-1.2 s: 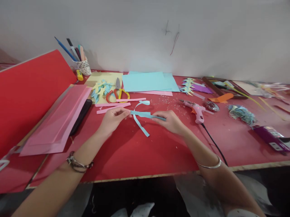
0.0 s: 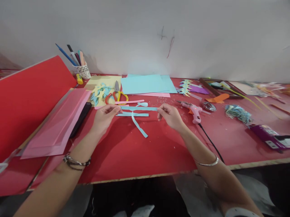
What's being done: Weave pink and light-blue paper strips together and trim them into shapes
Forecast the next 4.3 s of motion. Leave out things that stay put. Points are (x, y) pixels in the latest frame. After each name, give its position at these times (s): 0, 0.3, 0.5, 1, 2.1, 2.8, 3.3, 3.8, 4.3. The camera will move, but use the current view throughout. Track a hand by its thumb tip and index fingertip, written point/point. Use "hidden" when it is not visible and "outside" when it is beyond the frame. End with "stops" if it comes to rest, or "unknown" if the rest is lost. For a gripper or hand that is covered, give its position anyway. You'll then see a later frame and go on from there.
light-blue paper strip: (139, 108) (140, 109) (141, 106) (149, 133) (137, 128) hidden hidden (142, 126) (142, 126)
light-blue paper strip: (133, 117) (133, 117) (133, 117) (132, 115) (149, 111) (154, 109) (155, 110) (152, 113) (149, 127)
left hand: (119, 108)/(119, 110) (120, 108)/(119, 110) (120, 105)/(120, 111) (134, 108)/(134, 110) (144, 105)/(150, 103) (150, 109)/(154, 122) (153, 123)/(155, 127) (151, 120)/(150, 128) (148, 127)/(141, 135)
right hand: (157, 109)/(160, 115) (159, 109)/(163, 114) (161, 107)/(164, 112) (162, 112)/(164, 119) (153, 120)/(142, 129) (155, 110)/(155, 117) (153, 113)/(155, 115) (157, 112)/(158, 111) (145, 128)/(148, 133)

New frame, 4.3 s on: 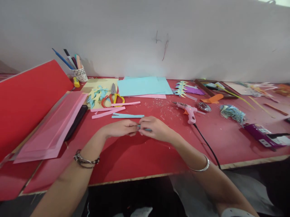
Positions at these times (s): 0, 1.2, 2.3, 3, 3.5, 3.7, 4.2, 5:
light-blue paper strip: (143, 128) (139, 121) (145, 122) (143, 116) (144, 114) (144, 117) (145, 118) (142, 111)
left hand: (142, 129)/(135, 136) (137, 119)/(135, 124) (144, 120)/(142, 124) (139, 115)/(140, 118) (133, 110)/(135, 113) (138, 113)/(138, 117) (138, 115)/(141, 117) (129, 107)/(131, 111)
right hand: (140, 129)/(143, 134) (140, 136)/(142, 137) (142, 122)/(148, 127) (145, 118)/(146, 121) (146, 118)/(146, 114) (143, 121)/(142, 114) (143, 120)/(143, 125) (152, 112)/(152, 117)

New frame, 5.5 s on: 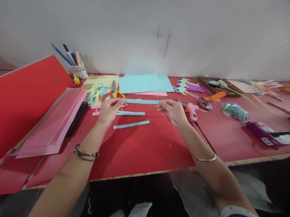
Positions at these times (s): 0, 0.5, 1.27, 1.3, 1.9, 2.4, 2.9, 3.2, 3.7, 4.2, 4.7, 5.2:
light-blue paper strip: (142, 102) (143, 101) (167, 119) (167, 119) (159, 123) (157, 126) (156, 126) (155, 124) (152, 125) (146, 128) (144, 131) (143, 133)
pink paper strip: (97, 107) (97, 107) (101, 104) (102, 104) (104, 102) (108, 100) (122, 103) (120, 109) (111, 94) (117, 97) (113, 100) (114, 100)
left hand: (124, 100)/(126, 102) (122, 99)/(125, 102) (118, 107)/(118, 103) (119, 107)/(118, 103) (121, 106)/(120, 110) (114, 99)/(111, 106) (123, 105)/(124, 111) (123, 104)/(125, 101) (111, 95)/(110, 99) (113, 101)/(117, 92) (110, 103)/(111, 94) (108, 107)/(111, 101)
right hand: (159, 101)/(160, 104) (160, 100)/(163, 109) (168, 97)/(166, 102) (168, 97)/(166, 102) (157, 103)/(155, 106) (154, 105)/(155, 112) (151, 108)/(153, 114) (149, 110)/(146, 110) (147, 112)/(143, 111) (146, 115)/(142, 112) (145, 119)/(140, 117) (146, 119)/(140, 117)

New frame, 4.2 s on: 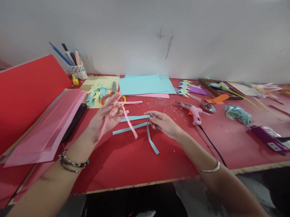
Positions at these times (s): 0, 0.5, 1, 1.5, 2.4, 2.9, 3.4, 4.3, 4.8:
light-blue paper strip: (149, 133) (147, 136) (146, 137) (144, 139) (143, 142) (146, 140) (147, 139) (156, 122) (151, 120)
pink paper strip: (120, 100) (115, 104) (116, 104) (118, 105) (122, 107) (132, 117) (127, 117) (136, 127) (135, 130)
left hand: (115, 105)/(119, 94) (112, 107)/(113, 97) (110, 111)/(113, 105) (113, 111)/(114, 105) (116, 113)/(118, 111) (131, 120)/(136, 113) (130, 120)/(131, 122) (139, 124)/(140, 129) (137, 124)/(139, 128)
right hand: (149, 119)/(145, 115) (148, 123)/(142, 121) (148, 123)/(142, 120) (146, 125)/(141, 121) (146, 129)/(138, 123) (143, 130)/(136, 123) (145, 123)/(139, 121) (155, 119)/(148, 104) (157, 120)/(152, 104)

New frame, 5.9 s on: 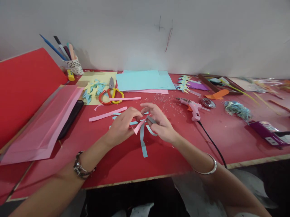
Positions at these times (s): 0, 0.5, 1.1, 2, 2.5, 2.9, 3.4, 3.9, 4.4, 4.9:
light-blue paper strip: (142, 131) (145, 136) (151, 134) (145, 126) (152, 128) (156, 133) (156, 137) (152, 123) (151, 120) (150, 120)
pink paper strip: (139, 125) (141, 124) (143, 121) (139, 112) (139, 113) (140, 118) (140, 114) (140, 114) (141, 122) (137, 124)
left hand: (140, 120)/(141, 120) (141, 128)/(143, 112) (137, 123)/(142, 112) (132, 112)/(130, 118) (132, 115)/(131, 118) (140, 120)/(136, 127) (136, 115)/(132, 126) (136, 115)/(127, 127) (136, 113)/(135, 128) (138, 117)/(133, 125)
right hand: (151, 128)/(142, 107) (155, 128)/(145, 108) (157, 127)/(144, 111) (144, 122)/(139, 109) (145, 115)/(142, 122) (141, 121)/(143, 127) (144, 117)/(142, 125) (146, 117)/(145, 122) (145, 117)/(141, 123) (146, 117)/(144, 123)

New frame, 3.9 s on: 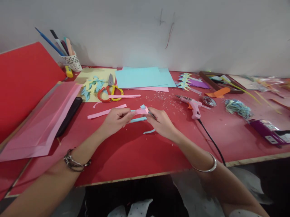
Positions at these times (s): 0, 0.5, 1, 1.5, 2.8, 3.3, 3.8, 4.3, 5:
light-blue paper strip: (152, 121) (151, 118) (150, 118) (151, 113) (143, 117) (135, 104) (141, 111) stops
pink paper strip: (140, 112) (140, 120) (136, 122) (132, 120) (124, 115) (110, 111) (130, 110) (133, 109) (135, 111)
left hand: (135, 113)/(126, 124) (136, 111)/(134, 125) (137, 115)/(132, 123) (131, 115)/(131, 123) (134, 107)/(133, 114) (117, 93)/(112, 108) (134, 108)/(132, 120) (135, 110)/(136, 118) (135, 110)/(137, 117)
right hand: (145, 114)/(145, 119) (145, 115)/(141, 120) (145, 115)/(143, 121) (147, 112)/(145, 119) (143, 121)/(139, 125) (147, 112)/(140, 115) (150, 108)/(146, 105) (142, 116)/(141, 113) (142, 116)/(143, 124)

